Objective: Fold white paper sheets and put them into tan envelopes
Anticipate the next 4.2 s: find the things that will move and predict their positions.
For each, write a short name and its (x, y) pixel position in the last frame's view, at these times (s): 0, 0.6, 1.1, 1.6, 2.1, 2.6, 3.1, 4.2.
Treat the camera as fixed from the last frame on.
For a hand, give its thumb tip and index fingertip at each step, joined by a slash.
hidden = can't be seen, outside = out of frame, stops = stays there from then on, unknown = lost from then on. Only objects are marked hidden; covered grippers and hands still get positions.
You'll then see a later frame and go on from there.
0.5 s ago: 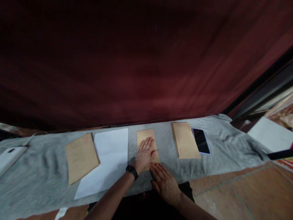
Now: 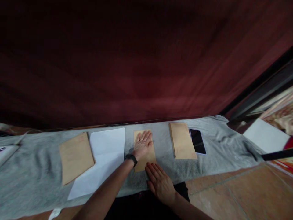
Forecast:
left hand: (151, 143)/(152, 135) (149, 180)/(149, 163) (145, 189)/(145, 169) (143, 186)/(142, 168) (150, 153)/(151, 143) (150, 144)/(151, 135) (143, 179)/(148, 167) (144, 183)/(147, 170)

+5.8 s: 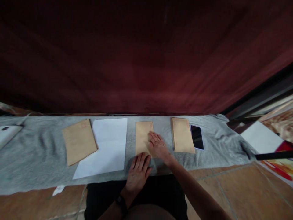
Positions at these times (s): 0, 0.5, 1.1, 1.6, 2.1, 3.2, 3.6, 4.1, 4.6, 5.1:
left hand: (149, 168)/(150, 157) (149, 168)/(150, 157) (151, 149)/(153, 141) (154, 133)/(153, 125) (150, 150)/(152, 141) (145, 167)/(147, 157) (152, 151)/(153, 141) (156, 137)/(154, 128) (154, 141)/(154, 132) (152, 151)/(154, 142)
right hand: (150, 143)/(149, 135) (150, 137)/(150, 129) (152, 167)/(147, 158) (151, 167)/(147, 157) (152, 167)/(147, 158) stops

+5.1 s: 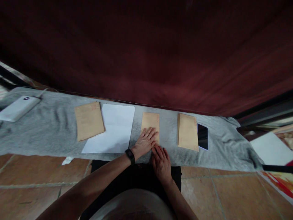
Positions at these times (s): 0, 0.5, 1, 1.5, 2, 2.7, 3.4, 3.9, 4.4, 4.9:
tan paper envelope: (150, 128) (150, 128) (150, 128) (144, 123) (149, 130) (153, 130) (153, 131) (153, 131) (153, 129) (157, 131)
left hand: (155, 141)/(159, 134) (151, 146)/(155, 138) (144, 149)/(142, 140) (147, 138)/(146, 143) (155, 145)/(156, 150) (150, 159)/(154, 147) (147, 161)/(147, 147) (145, 149)/(144, 141) unknown
right hand: (155, 158)/(152, 148) (155, 158)/(152, 148) (159, 149)/(159, 143) (156, 144)/(155, 140) (157, 147)/(157, 141) (157, 150)/(157, 143) (157, 158)/(157, 147) (149, 157)/(149, 146) (154, 151)/(152, 140) (157, 145)/(153, 147)

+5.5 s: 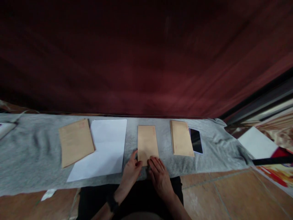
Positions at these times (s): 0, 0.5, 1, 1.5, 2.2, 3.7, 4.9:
left hand: (141, 161)/(138, 152) (155, 149)/(156, 141) (156, 141)/(157, 133) (149, 175)/(150, 159) (144, 166)/(148, 156) (145, 164)/(146, 153) (144, 163)/(144, 152)
right hand: (152, 172)/(148, 161) (151, 173)/(148, 162) (151, 173)/(147, 161) (152, 172)/(151, 159) (156, 159)/(158, 154) (154, 158)/(156, 154) (154, 160)/(157, 156)

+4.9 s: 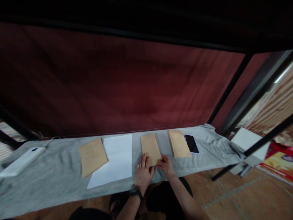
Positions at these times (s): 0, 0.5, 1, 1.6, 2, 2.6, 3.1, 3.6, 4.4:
tan paper envelope: (151, 150) (150, 149) (151, 149) (151, 149) (151, 149) (151, 149) (150, 147) (152, 141) (152, 148)
right hand: (158, 159)/(160, 158) (156, 159)/(160, 159) (160, 158)/(161, 157) (155, 162)/(153, 154) (156, 158)/(155, 151) (160, 154)/(160, 156) (157, 154)/(158, 151) (159, 149)/(160, 146) (155, 165)/(153, 154)

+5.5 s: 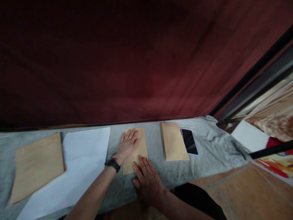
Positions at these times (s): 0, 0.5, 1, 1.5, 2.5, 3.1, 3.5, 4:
left hand: (138, 139)/(138, 132) (129, 152)/(130, 143) (126, 165)/(124, 158) (128, 165)/(128, 152) (128, 159)/(126, 150) (129, 166)/(125, 149) (128, 168)/(124, 149) (131, 169)/(135, 160)
right hand: (133, 180)/(133, 165) (137, 176)/(137, 161) (136, 174)/(137, 162) (141, 169)/(136, 159) (144, 155)/(146, 159) (143, 165)/(141, 163) (134, 189)/(132, 171) (137, 187)/(135, 170)

